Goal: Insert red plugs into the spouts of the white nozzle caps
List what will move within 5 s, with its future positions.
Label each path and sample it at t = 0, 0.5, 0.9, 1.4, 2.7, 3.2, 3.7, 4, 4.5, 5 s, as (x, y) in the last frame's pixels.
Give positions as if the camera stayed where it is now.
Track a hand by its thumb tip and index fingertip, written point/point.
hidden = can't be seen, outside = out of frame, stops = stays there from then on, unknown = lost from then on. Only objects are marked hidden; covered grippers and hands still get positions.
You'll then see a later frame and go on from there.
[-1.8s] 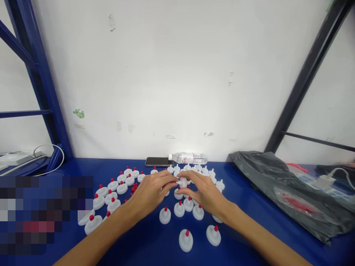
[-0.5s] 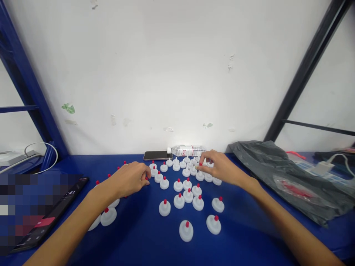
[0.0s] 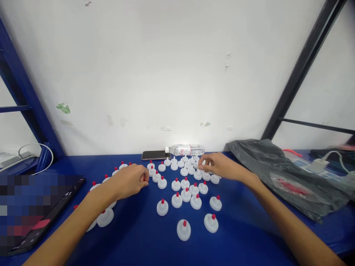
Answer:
white nozzle cap: (201, 166) (191, 165) (183, 177) (182, 179) (181, 183) (175, 184) (164, 191) (163, 198) (163, 195) (163, 195)
small red plug: (144, 177) (142, 180) (169, 175) (176, 180) (175, 179) (175, 180) (164, 185) stops
white nozzle cap: hidden hidden hidden hidden hidden hidden (214, 179) (214, 179) (205, 169) (198, 168)
left hand: (144, 182)/(144, 186) (143, 182)/(143, 188) (168, 177)/(172, 175) (171, 180)/(177, 178) (162, 182)/(169, 189) (161, 189)/(167, 196) (164, 185)/(167, 189) (164, 187)/(168, 190) (157, 173)/(156, 174) (160, 175)/(159, 175)
right hand: (198, 170)/(199, 171) (195, 163)/(195, 164) (178, 186)/(178, 169) (177, 189)/(176, 172) (179, 188)/(177, 181) (178, 192)/(174, 187) (207, 154)/(209, 158) (217, 177)/(218, 177) (206, 167)/(208, 169) (201, 166)/(202, 168)

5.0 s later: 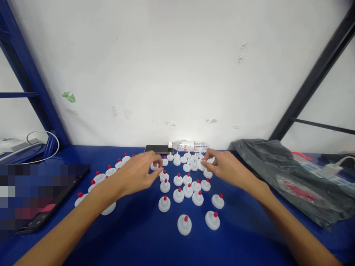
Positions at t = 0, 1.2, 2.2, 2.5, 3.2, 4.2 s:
white nozzle cap: (202, 165) (200, 162) (187, 177) (187, 175) (184, 177) (220, 188)
left hand: (163, 169)/(162, 169) (149, 165)/(148, 168) (179, 177)/(181, 177) (177, 175)/(177, 176) (174, 177)/(173, 185) (148, 164)/(151, 166)
right hand: (205, 162)/(206, 164) (200, 160)/(202, 160) (179, 188)/(181, 173) (182, 183)/(179, 164) (181, 184)/(176, 173) (218, 182)/(217, 182)

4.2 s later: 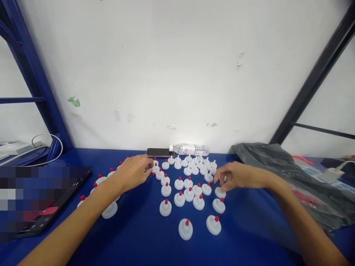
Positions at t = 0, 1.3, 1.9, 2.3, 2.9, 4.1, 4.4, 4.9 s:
white nozzle cap: hidden (202, 163) (190, 177) (190, 176) (186, 180) (228, 185) stops
small red plug: hidden hidden (182, 177) (181, 173) (178, 178) (231, 180) stops
white nozzle cap: hidden hidden hidden hidden hidden (214, 170) (215, 170) (210, 163)
left hand: (150, 167)/(152, 169) (149, 169)/(148, 173) (180, 178)/(184, 179) (179, 175)/(180, 176) (173, 176)/(177, 180) (148, 160)/(148, 164) (145, 168)/(149, 167) (147, 169)/(146, 173)
right hand: (219, 186)/(218, 186) (201, 164)/(199, 163) (186, 185)/(184, 173) (185, 188)/(182, 170) (185, 188)/(178, 171) (215, 168)/(215, 167) (217, 167)/(217, 168) (208, 160)/(209, 160)

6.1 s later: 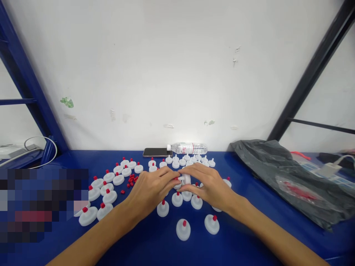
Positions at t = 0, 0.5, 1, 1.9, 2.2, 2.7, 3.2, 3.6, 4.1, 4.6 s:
white nozzle cap: (186, 180) (184, 181) (183, 188) (199, 162) (200, 162) (205, 155) (221, 166) (223, 177) stops
small red plug: (179, 180) (177, 179) (183, 170) (192, 158) (192, 158) (198, 153) (218, 161) (220, 163) (222, 167) (226, 172)
white nozzle cap: hidden hidden hidden hidden hidden hidden (207, 176) (207, 176) (208, 172) (188, 175)
left hand: (178, 180)/(178, 177) (176, 182)/(170, 190) (168, 186)/(171, 196) (139, 160)/(136, 160) (140, 161)/(137, 165) (140, 162)/(143, 162) (149, 174)/(147, 175) (148, 173)/(147, 175) (148, 168)/(148, 172) (172, 169)/(176, 169)
right hand: (181, 190)/(178, 173) (183, 191)/(175, 171) (181, 197)/(173, 182) (195, 164)/(194, 157) (196, 163)/(195, 157) (201, 157)/(201, 153) (217, 164)/(219, 164) (217, 175)/(217, 173) (208, 171)/(209, 171) (186, 179)/(185, 176)

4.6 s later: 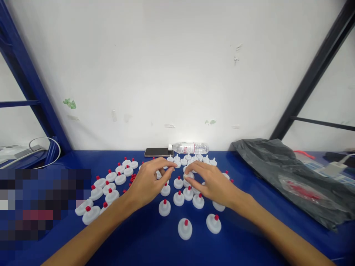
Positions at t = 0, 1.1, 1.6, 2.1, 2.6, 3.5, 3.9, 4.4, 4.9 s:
white nozzle cap: (190, 175) (187, 176) (185, 181) (204, 160) (213, 182) stops
small red plug: (175, 166) (180, 173) (177, 180) (196, 159) (203, 166) (215, 178) stops
white nozzle cap: hidden hidden hidden hidden (213, 162) (216, 159) (215, 154) (208, 156) (201, 161)
left hand: (173, 169)/(177, 169) (177, 174)/(177, 179) (174, 179)/(172, 189) (167, 166)/(164, 175) (160, 163)/(149, 176) (146, 171)/(143, 175) (142, 177)/(144, 177) (148, 170)/(147, 175) (143, 172)/(143, 176)
right hand: (187, 178)/(186, 176) (187, 183)/(179, 171) (187, 187)/(180, 178) (200, 163)/(196, 160) (208, 175)/(214, 179) (217, 158)/(217, 159) (215, 153)/(214, 152) (206, 154)/(206, 154) (199, 162)/(198, 161)

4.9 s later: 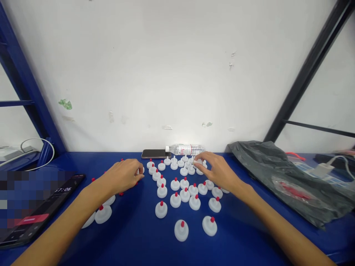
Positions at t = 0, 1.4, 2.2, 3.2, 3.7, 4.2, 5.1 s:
white nozzle cap: (198, 163) (184, 181) (182, 183) (205, 155) (216, 165) (213, 169) hidden
small red plug: hidden (176, 181) (174, 180) (200, 155) (214, 160) hidden hidden
left hand: (141, 174)/(140, 177) (176, 183)/(179, 182) (172, 184)/(169, 194) (156, 165)/(154, 168) (138, 170)/(136, 174) (136, 180)/(133, 183) (159, 174)/(160, 176)
right hand: (196, 164)/(195, 162) (179, 192)/(177, 177) (181, 192)/(172, 173) (200, 157)/(199, 156) (212, 163)/(215, 163) (208, 163)/(211, 165) (195, 164)/(196, 159)

